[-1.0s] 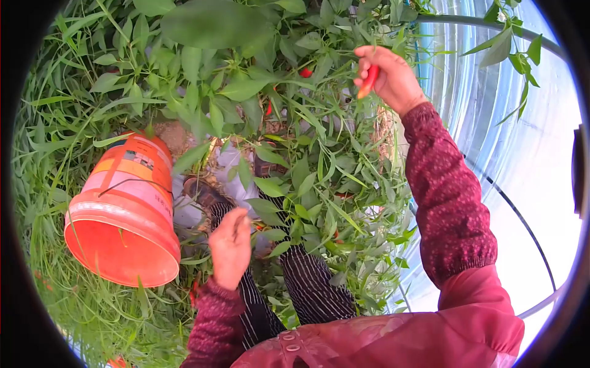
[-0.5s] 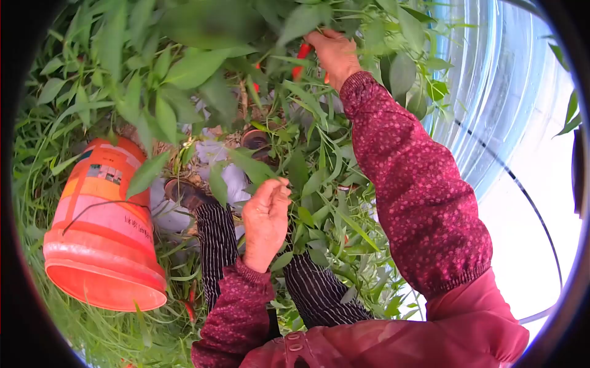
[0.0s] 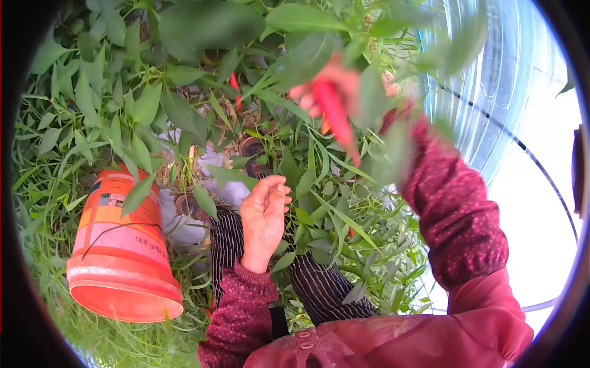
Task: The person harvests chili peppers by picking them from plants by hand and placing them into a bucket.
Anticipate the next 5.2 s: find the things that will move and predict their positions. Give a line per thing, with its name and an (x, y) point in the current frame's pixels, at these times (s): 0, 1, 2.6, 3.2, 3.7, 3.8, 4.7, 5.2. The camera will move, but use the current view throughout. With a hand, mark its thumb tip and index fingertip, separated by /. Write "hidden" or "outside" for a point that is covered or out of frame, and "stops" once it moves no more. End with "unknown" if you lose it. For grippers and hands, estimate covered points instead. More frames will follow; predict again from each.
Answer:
long red chili pepper: (336, 116) (289, 91) hidden hidden hidden hidden hidden (267, 149)
slender red chili pepper: (235, 89) (272, 100) hidden hidden hidden hidden hidden (219, 138)
left hand: (281, 187)/(285, 182) (276, 176)/(280, 172) (219, 53)/(223, 43) (216, 36)/(224, 31) (255, 9)/(254, 10) (256, 10)/(254, 9) (242, 66)/(241, 67) (134, 179)/(140, 173)
right hand: (313, 62)/(294, 71) (254, 72)/(253, 71) (271, 85)/(267, 68) (270, 88)/(267, 67) (269, 91)/(267, 70) (268, 89)/(267, 71) (259, 85)/(252, 69) (229, 104)/(220, 86)

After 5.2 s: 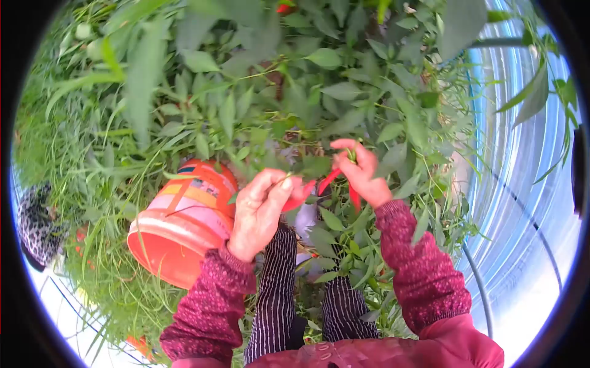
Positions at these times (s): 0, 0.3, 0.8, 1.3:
long red chili pepper: (355, 195) (251, 275) hidden hidden
slender red chili pepper: (328, 179) (217, 272) hidden hidden
red chili pepper: (298, 197) (186, 273) hidden hidden
left hand: (293, 189)/(294, 187) (179, 259)/(182, 255) (161, 275)/(161, 267) (165, 125)/(170, 120)
right hand: (338, 160)/(334, 146) (222, 242)/(216, 235) (171, 263)/(168, 253) (173, 201)/(170, 200)

